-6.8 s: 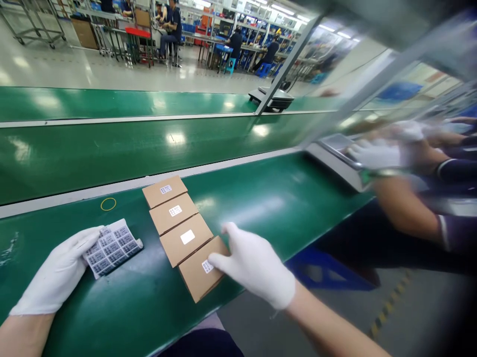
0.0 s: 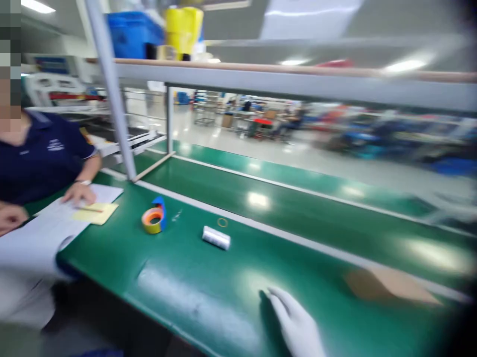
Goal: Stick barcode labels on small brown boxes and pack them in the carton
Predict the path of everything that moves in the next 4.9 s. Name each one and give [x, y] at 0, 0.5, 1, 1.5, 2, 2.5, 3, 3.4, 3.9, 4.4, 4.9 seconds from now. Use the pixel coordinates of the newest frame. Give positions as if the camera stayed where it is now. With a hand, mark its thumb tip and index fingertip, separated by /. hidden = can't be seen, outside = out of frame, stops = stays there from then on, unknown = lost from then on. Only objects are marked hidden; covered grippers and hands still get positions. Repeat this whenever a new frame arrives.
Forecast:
barcode label sheet: [217, 238] [217, 238] [214, 257] [261, 271] [259, 278] [264, 280] [267, 277] [267, 278] [268, 280] [268, 269] [264, 263]
small brown box: [388, 287] [388, 287] [388, 287] [388, 287] [388, 287] [388, 287] [388, 287] [388, 287] [388, 287] [388, 287] [388, 297]
small brown box: hidden hidden hidden hidden hidden hidden [429, 322] [429, 322] [429, 322] [429, 322] [446, 345]
barcode label: hidden hidden hidden hidden hidden hidden hidden [276, 266] [274, 254] [281, 254] [395, 243]
right hand: [275, 299]/[268, 294] [262, 329]/[255, 318] outside/[294, 345] [273, 269]/[269, 255] [273, 274]/[269, 275] [275, 273]/[271, 275] [283, 270]/[276, 267] [286, 272]/[278, 264] [282, 272]/[279, 253] [289, 277]/[288, 258] [407, 281]/[386, 245]

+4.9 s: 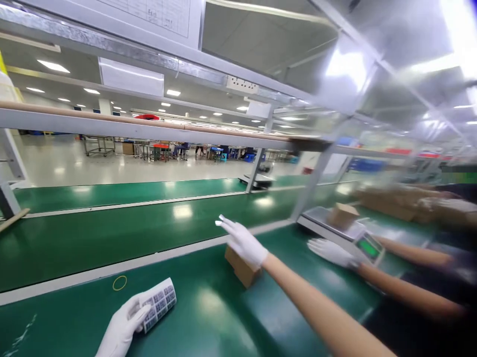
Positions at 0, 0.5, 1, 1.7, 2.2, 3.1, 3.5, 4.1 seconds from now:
barcode label sheet: [156, 303] [135, 301] [127, 297] [129, 298] [130, 298] [125, 295] [126, 295] [114, 294]
small brown box: [233, 255] [197, 303] outside stops
small brown box: [247, 272] [214, 339] outside stops
barcode label: hidden hidden [169, 310] [157, 353] [162, 350] [157, 356] stops
barcode label: [219, 222] [188, 259] hidden hidden [147, 319] outside outside outside
left hand: [150, 303]/[154, 295] [124, 302]/[131, 290] [113, 299]/[118, 289] [115, 296]/[120, 287] [115, 297]/[119, 287] [113, 302]/[115, 291] [114, 301]/[116, 290] [108, 299]/[96, 283]
right hand: [229, 243]/[217, 226] [203, 288]/[190, 258] [174, 318]/[161, 293] [167, 330]/[149, 324] [167, 339]/[150, 311] outside outside [198, 317]/[191, 308]

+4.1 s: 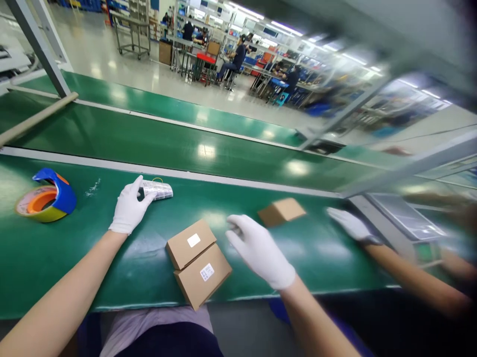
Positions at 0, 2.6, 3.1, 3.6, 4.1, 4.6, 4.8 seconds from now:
barcode label sheet: [157, 189] hidden [154, 196] [154, 196] [177, 215] [183, 221] [185, 220]

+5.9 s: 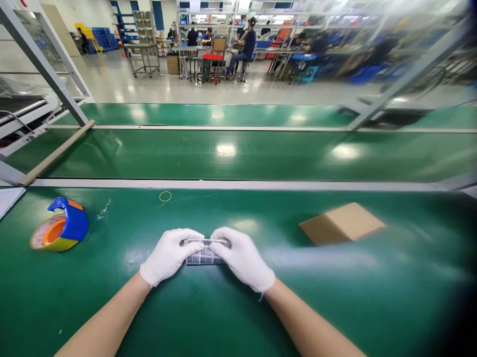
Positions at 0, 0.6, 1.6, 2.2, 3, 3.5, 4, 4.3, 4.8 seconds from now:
barcode label sheet: [205, 252] [204, 252] [203, 243] [204, 252] [207, 258] [191, 227] [192, 225] [188, 217] [186, 214]
small brown box: [342, 224] [342, 224] [342, 224] [342, 224] [342, 224] [342, 224] [327, 232] [259, 269] [226, 280]
small brown box: hidden hidden hidden hidden [383, 267] [383, 267] [365, 278] [289, 340] [236, 348]
barcode label: hidden hidden [216, 231] [214, 220] [211, 222] [246, 207] [340, 186] [259, 214] [238, 214]
left hand: [203, 244]/[206, 242] [203, 240]/[203, 238] [198, 232]/[201, 233] [202, 234]/[207, 240] [218, 259]/[219, 247] [186, 224]/[189, 216] [185, 223]/[188, 215] [180, 218]/[183, 210] [176, 215]/[178, 207]
right hand: [214, 244]/[212, 246] [215, 239]/[216, 242] [229, 232]/[219, 229] [227, 238]/[220, 223] [222, 243]/[217, 227] [258, 261]/[256, 216] [342, 225]/[339, 186] [270, 262]/[263, 215] [254, 255]/[248, 219]

